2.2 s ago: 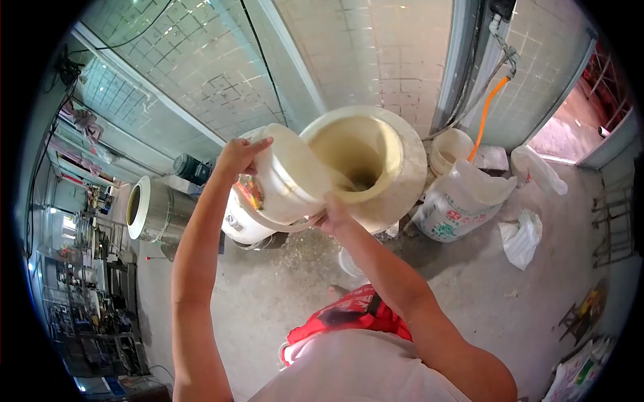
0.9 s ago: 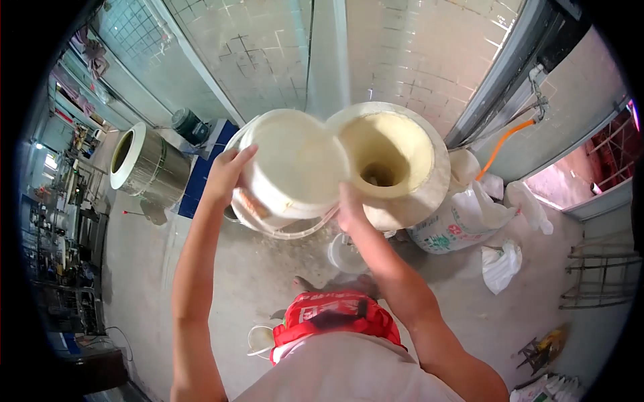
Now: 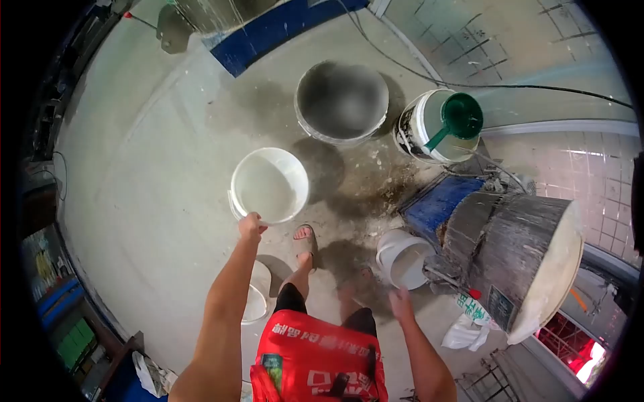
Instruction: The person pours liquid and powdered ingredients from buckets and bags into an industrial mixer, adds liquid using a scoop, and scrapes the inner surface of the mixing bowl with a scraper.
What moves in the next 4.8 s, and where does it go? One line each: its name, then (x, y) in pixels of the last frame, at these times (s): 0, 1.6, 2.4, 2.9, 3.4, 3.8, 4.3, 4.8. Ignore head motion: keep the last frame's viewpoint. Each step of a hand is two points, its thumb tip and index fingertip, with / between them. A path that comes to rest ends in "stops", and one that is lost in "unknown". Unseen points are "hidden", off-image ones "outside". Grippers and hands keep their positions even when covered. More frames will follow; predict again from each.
white plastic bucket with colorful label: (270, 188) hidden hidden hidden (259, 202) stops
small white woven sack: (466, 334) (466, 334) (473, 345) (490, 376) outside outside outside (516, 395)
left hand: (258, 216)/(257, 217) (486, 367)/(488, 360) (469, 356)/(466, 352) (493, 382)/(494, 377) outside outside outside outside
right hand: (391, 294)/(396, 285) outside outside (447, 396)/(449, 396) outside outside outside (504, 398)/(509, 395)

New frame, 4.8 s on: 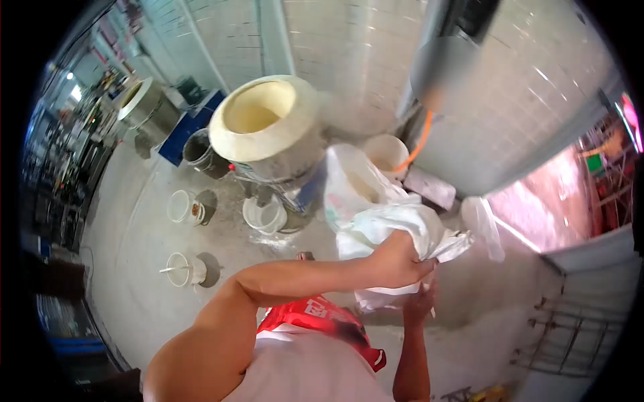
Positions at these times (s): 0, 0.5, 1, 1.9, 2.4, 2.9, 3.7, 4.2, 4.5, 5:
small white woven sack: (392, 246) (288, 64) (255, 44) (252, 44) (247, 43) (242, 41) (235, 42) (235, 43) (234, 43) (225, 41)
left hand: (430, 251)/(427, 243) (235, 3)/(241, 16) (209, 30)/(216, 33) (211, 48)/(217, 49) (209, 48)/(215, 50) (204, 50)/(211, 52) (199, 51)/(205, 54) (199, 52)/(205, 54) (200, 54)/(207, 56) (195, 55)/(201, 57)
right hand: (416, 284)/(428, 275) (361, 59)/(376, 68) outside outside outside outside outside outside outside outside

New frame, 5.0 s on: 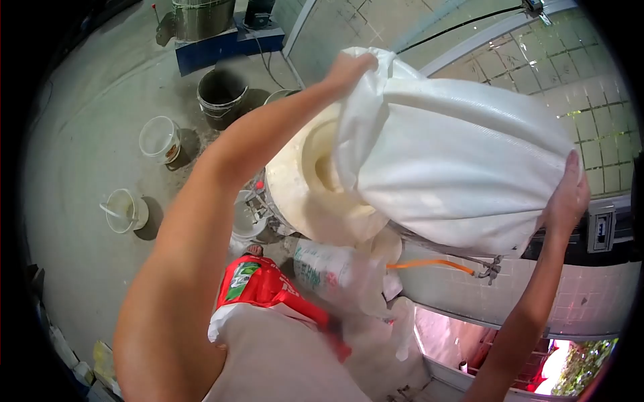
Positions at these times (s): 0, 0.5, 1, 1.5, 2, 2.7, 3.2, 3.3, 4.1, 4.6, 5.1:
small white woven sack: (450, 156) (448, 145) (446, 145) (446, 152) (446, 162) (441, 157) (448, 158) (405, 163) outside outside hidden
left hand: (374, 63)/(373, 70) (367, 59)/(366, 65) (370, 63)/(369, 68) (377, 64)/(375, 70) (383, 65)/(382, 68) (391, 74)/(386, 76) (405, 144)/(396, 93) (267, 287)/(249, 232) unknown
right hand: (567, 151)/(556, 152) (561, 131)/(551, 134) (557, 134)/(549, 137) (563, 146)/(555, 148) (561, 160)/(552, 161) (555, 181)/(547, 181) (521, 269)/(517, 250) (453, 284)/(462, 271) outside (274, 357)/(274, 350) (371, 298)/(372, 295)

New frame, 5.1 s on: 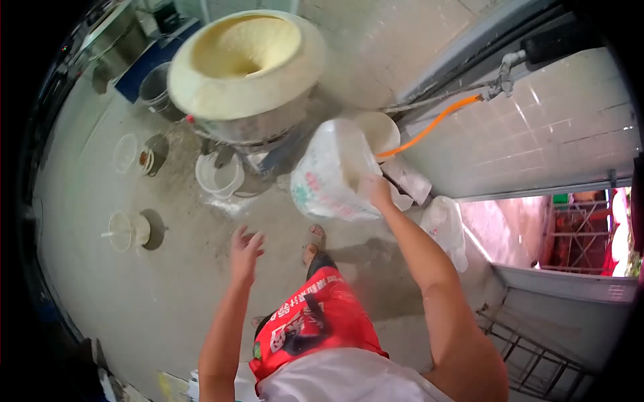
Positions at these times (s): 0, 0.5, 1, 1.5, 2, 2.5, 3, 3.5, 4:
green plastic scoop: hidden hidden (332, 196) (332, 196) (334, 193) (347, 185) (356, 187) (360, 194) (372, 190)
left hand: (260, 235)/(247, 225) (326, 156)/(317, 145) (320, 152)/(321, 143) (349, 138)/(342, 133) (344, 138)/(338, 154) (337, 146)/(332, 155) (341, 142)/(336, 136) (341, 146)/(330, 135) (328, 146)/(313, 139)
right hand: (367, 185)/(368, 183) (350, 205)/(351, 207) (343, 198)/(341, 206) (342, 200)/(341, 207) (346, 195)/(343, 201) (364, 189)/(362, 190) (375, 203)/(376, 190) (382, 214)/(379, 202) (395, 210)/(389, 200)

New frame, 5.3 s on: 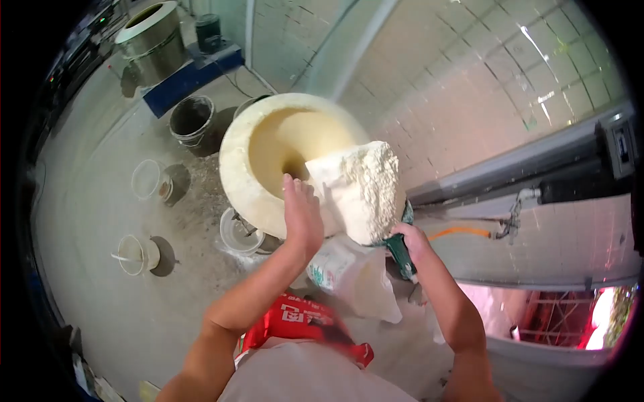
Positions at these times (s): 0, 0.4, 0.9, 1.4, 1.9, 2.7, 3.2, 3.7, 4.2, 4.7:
green plastic scoop: (364, 194) (321, 149) (312, 130) (345, 129) (424, 288) (375, 267) (352, 278) (342, 280) (352, 275) (366, 281)
left hand: (284, 182)/(301, 183) (203, 245)/(214, 238) (233, 247)/(240, 243) (332, 266)/(322, 256) (362, 276)/(354, 269) (366, 249)/(365, 237) (370, 244)/(367, 249) (376, 247)/(374, 253) (372, 249)/(366, 256) (378, 262)/(373, 253)
right hand: (394, 229)/(386, 224) (348, 163)/(350, 153) (343, 136)/(341, 109) (374, 145)/(380, 122) (436, 306)/(442, 290) (379, 263)/(379, 256) (368, 283)/(370, 282) (352, 274)/(357, 273) (363, 275)/(367, 271) (379, 287)/(377, 283)

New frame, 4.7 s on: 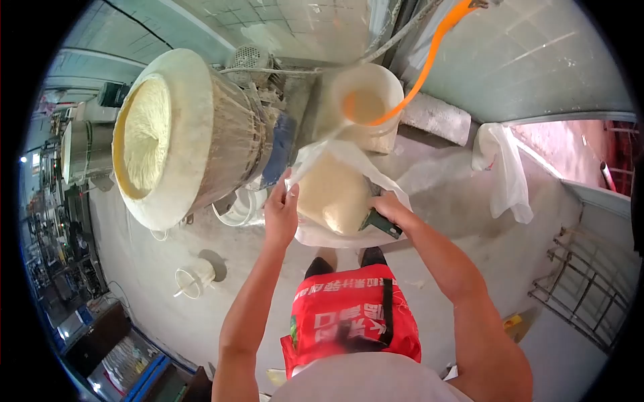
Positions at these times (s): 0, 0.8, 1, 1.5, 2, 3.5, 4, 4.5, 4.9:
green plastic scoop: (344, 201) (356, 205) (360, 203) (306, 189) (146, 123) (121, 111) (319, 142) (373, 207) (319, 201)
left hand: (297, 186)/(290, 173) (279, 188)/(269, 175) (275, 187)/(267, 174) (245, 232)/(248, 218) (206, 267)/(210, 263) (262, 241)/(253, 211) (308, 224)/(291, 208) (299, 218)/(298, 218) (274, 206)/(274, 203)
right hand: (369, 202)/(370, 193) (399, 222)/(391, 208) (407, 228)/(398, 211) (370, 245)/(366, 205) (160, 124)/(173, 114) (130, 106)/(138, 100) (374, 197)/(374, 173) (418, 220)/(416, 196) (343, 209)/(335, 186)

